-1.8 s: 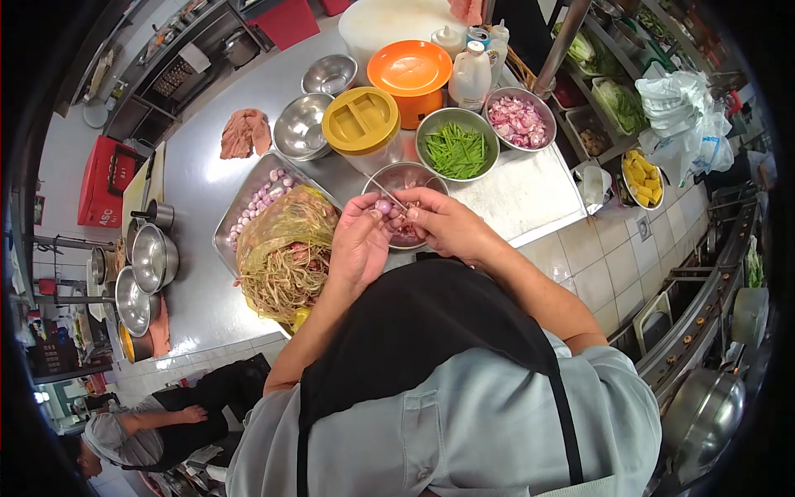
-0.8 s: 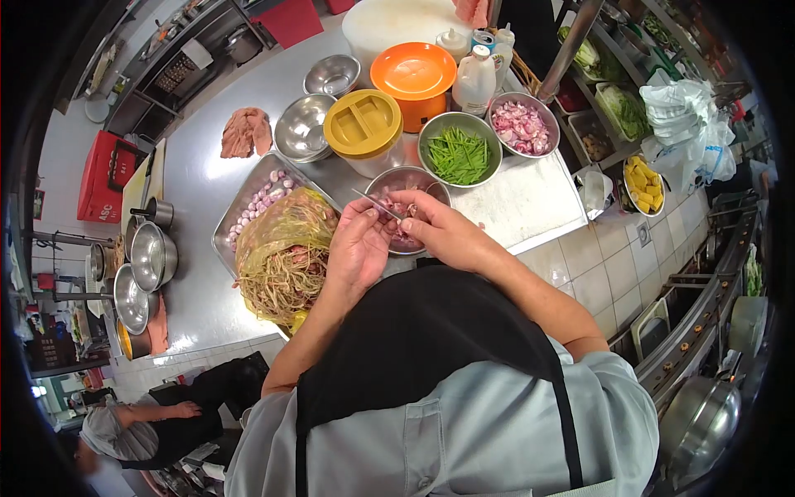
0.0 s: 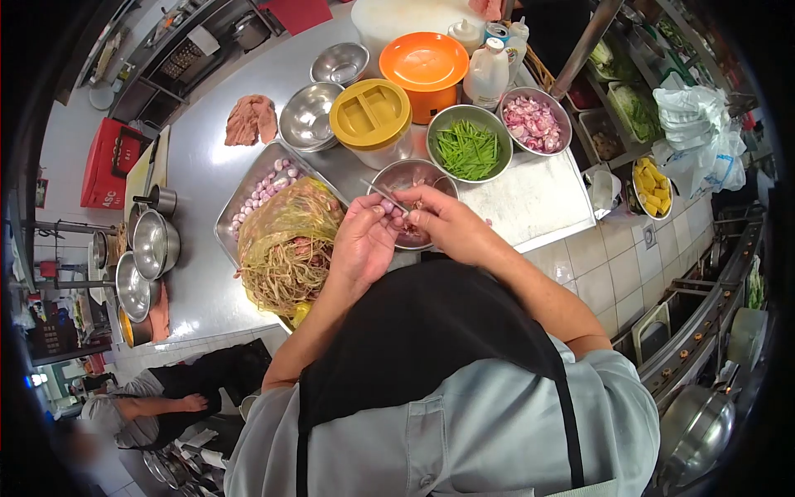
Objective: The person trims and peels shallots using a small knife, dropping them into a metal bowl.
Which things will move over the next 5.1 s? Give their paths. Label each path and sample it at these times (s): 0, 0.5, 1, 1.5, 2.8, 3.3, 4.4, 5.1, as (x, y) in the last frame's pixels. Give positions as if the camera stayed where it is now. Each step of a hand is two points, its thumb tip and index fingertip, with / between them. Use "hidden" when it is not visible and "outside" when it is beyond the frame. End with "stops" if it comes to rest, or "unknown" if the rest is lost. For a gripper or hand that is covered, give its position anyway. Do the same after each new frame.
small paring knife: (390, 199) (390, 206) (419, 203) (411, 202) (426, 201) (344, 220) (449, 206) (402, 209)
small purple shallot: (386, 206) (385, 213) (305, 180) hidden hidden hidden hidden hidden
small purple shallot: hidden hidden hidden hidden (126, 255) (250, 261) (336, 264) (394, 216)
left hand: (378, 209)/(381, 195) (378, 208)/(379, 196) (308, 182)/(304, 171) (315, 241)/(319, 238) (161, 217)/(145, 240) (269, 261)/(260, 248) (341, 274)/(345, 235) (389, 211)/(384, 199)
right hand: (411, 218)/(397, 198) (412, 218)/(397, 191) (433, 219)/(428, 200) (433, 221)/(429, 195) (433, 224)/(428, 196) (371, 236)/(356, 205) (465, 220)/(461, 185) (430, 222)/(415, 204)

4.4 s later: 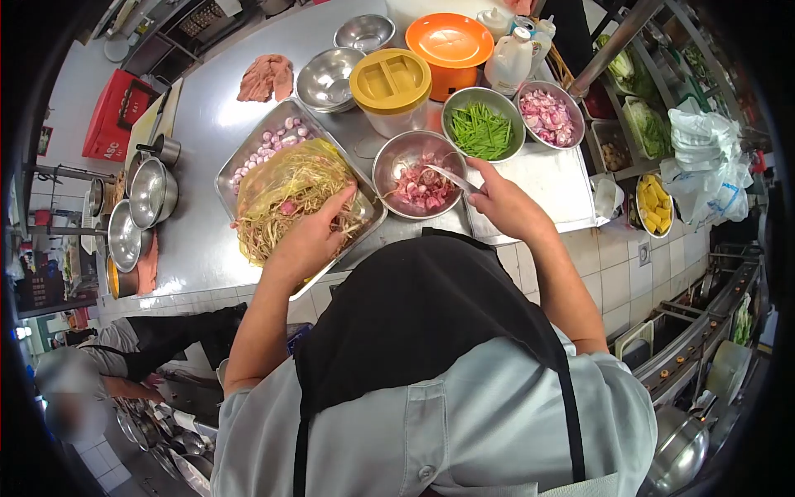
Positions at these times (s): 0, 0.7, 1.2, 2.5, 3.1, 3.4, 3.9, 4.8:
small paring knife: (457, 180) (412, 171) (417, 181) (425, 150) (425, 157) (412, 164) (408, 176) (423, 167)
small purple shallot: (337, 221) (403, 179) (413, 190) (416, 176) (407, 182) (415, 182) (406, 180) (408, 178)
left hand: (340, 232)/(350, 193) (399, 172)/(395, 161) (415, 187)/(409, 177) (410, 174)/(410, 167) (399, 176)/(404, 172) (402, 175)/(399, 165) (406, 177)/(401, 167) (403, 183)/(402, 168)
right hand: (471, 196)/(471, 161) (439, 187)/(425, 170) (443, 192)/(429, 184) (423, 174)/(420, 169) (434, 178)/(437, 169) (437, 174)/(420, 169) (433, 182)/(418, 174) (440, 178)/(421, 155)

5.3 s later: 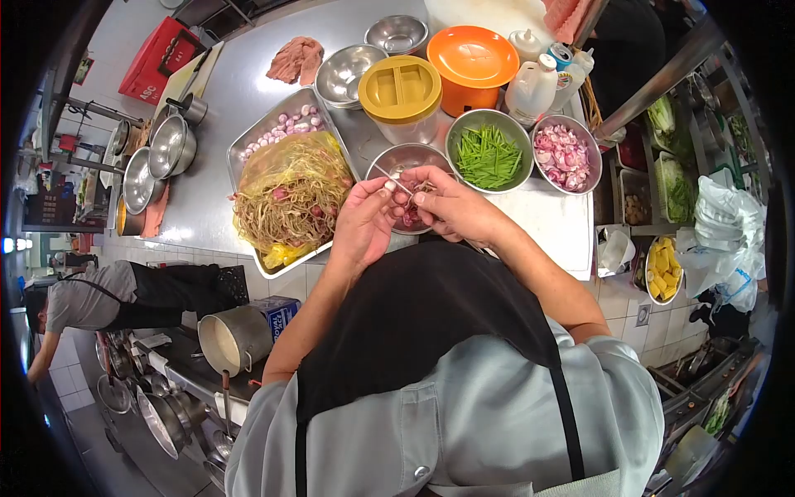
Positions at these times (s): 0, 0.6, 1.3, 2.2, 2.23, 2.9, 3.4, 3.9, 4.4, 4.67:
left hand: (382, 190)/(386, 178) (385, 191)/(392, 176) (384, 192)/(388, 177) (382, 188)/(386, 174) (382, 187)/(386, 173) (384, 186)/(393, 170) (386, 187)/(394, 171) (387, 187)/(402, 177) (389, 188)/(398, 178) (385, 188)/(394, 179)

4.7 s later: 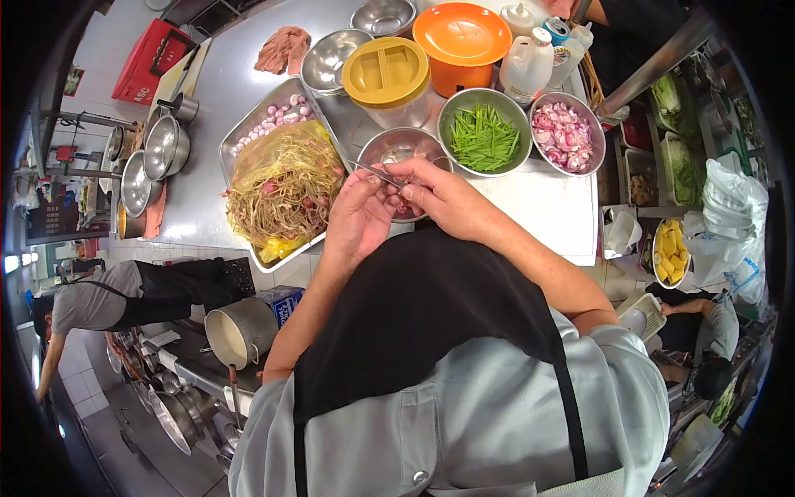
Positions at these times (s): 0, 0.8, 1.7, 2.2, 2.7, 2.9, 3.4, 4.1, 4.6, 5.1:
small paring knife: (384, 175) (398, 167) (393, 172) (401, 166) (392, 174) (395, 168) (406, 167) (401, 166) (407, 171) (410, 179)
small purple shallot: (379, 180) (388, 179) (391, 182) (388, 178) (383, 179) (387, 176) (387, 177) (386, 175) (268, 107) hidden
left hand: (373, 177)/(381, 167) (379, 181)/(382, 170) (383, 179)/(379, 170) (381, 178)/(377, 165) (377, 181)/(374, 169) (378, 181)/(377, 168) (378, 175)/(382, 164) (380, 178)/(382, 164) (264, 108)/(271, 95) (291, 199)/(296, 197)
right hand: (405, 191)/(387, 173) (418, 185)/(409, 172) (415, 187)/(399, 175) (419, 184)/(405, 173) (411, 185)/(395, 174) (414, 185)/(399, 171) (418, 182)/(406, 167) (418, 180)/(404, 167) (425, 188)/(418, 151) (423, 199)/(425, 167)

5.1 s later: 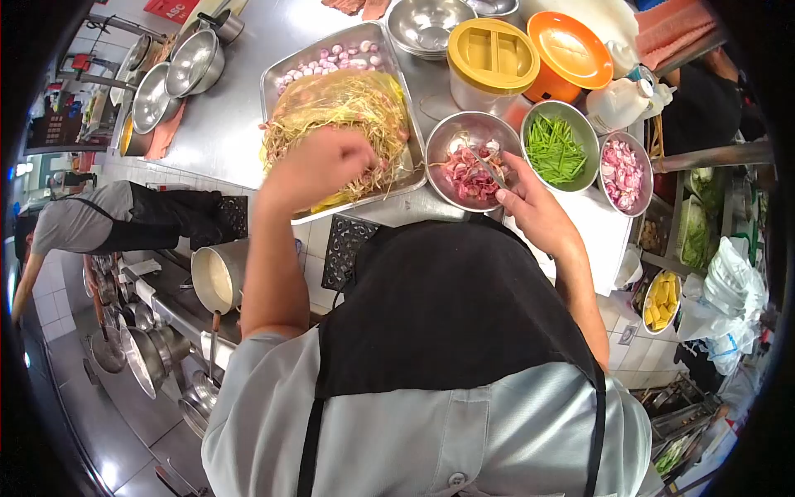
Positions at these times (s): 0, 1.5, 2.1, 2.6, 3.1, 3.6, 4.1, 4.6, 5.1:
small paring knife: (489, 170) (500, 171) (539, 158) (529, 156) (512, 142) (485, 158) (488, 171) (511, 192) (501, 181)
small purple shallot: hidden (259, 85) (483, 160) (494, 166) (482, 155) (476, 165) (474, 172) (448, 172) (480, 184)
left hand: (364, 154)/(367, 152) (278, 73)/(274, 66) (491, 152)/(481, 156) (485, 156)/(482, 148) (484, 155)/(478, 139) (475, 160)/(474, 146) (474, 170)/(476, 158) (447, 172)/(448, 157) (478, 186)/(474, 171)
right hand: (501, 195)/(505, 162) (509, 199)/(509, 167) (533, 184)/(531, 159) (509, 170)/(510, 175) (513, 158)/(506, 150) (503, 182)/(490, 165) (504, 194)/(486, 172) (511, 193)/(504, 182) (490, 187)/(484, 188)

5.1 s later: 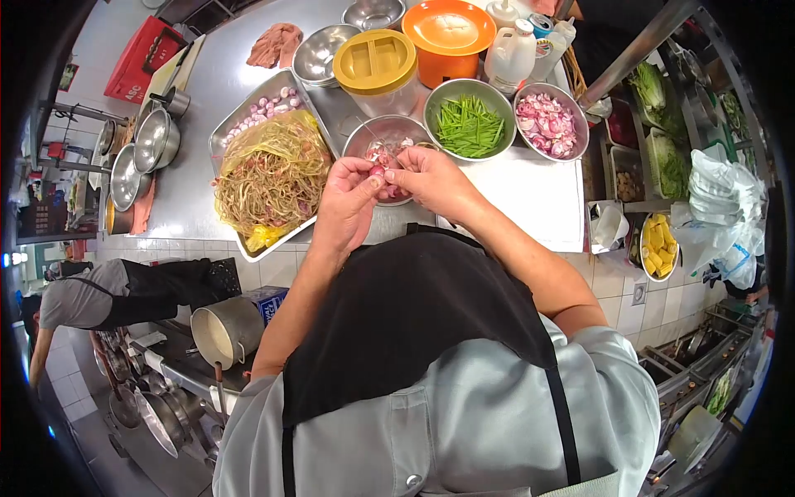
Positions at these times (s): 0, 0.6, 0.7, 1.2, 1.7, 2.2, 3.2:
small paring knife: (400, 165) (386, 138) (377, 146) (370, 152) (372, 143) (385, 147) (382, 147)
small purple shallot: (378, 174) (372, 164) (369, 161) (366, 157) (378, 157) (376, 160) (369, 155)
left hand: (374, 176)/(370, 165) (367, 166)/(369, 153) (365, 163)/(366, 148) (363, 155)/(360, 144) (374, 163)/(372, 154) (369, 160)/(375, 144) (369, 162)/(370, 142)
right hand: (388, 174)/(388, 178) (399, 159)/(396, 140) (398, 162)/(391, 147) (392, 166)/(379, 152) (394, 158)/(384, 153) (404, 160)/(397, 158) (402, 163)/(393, 150)

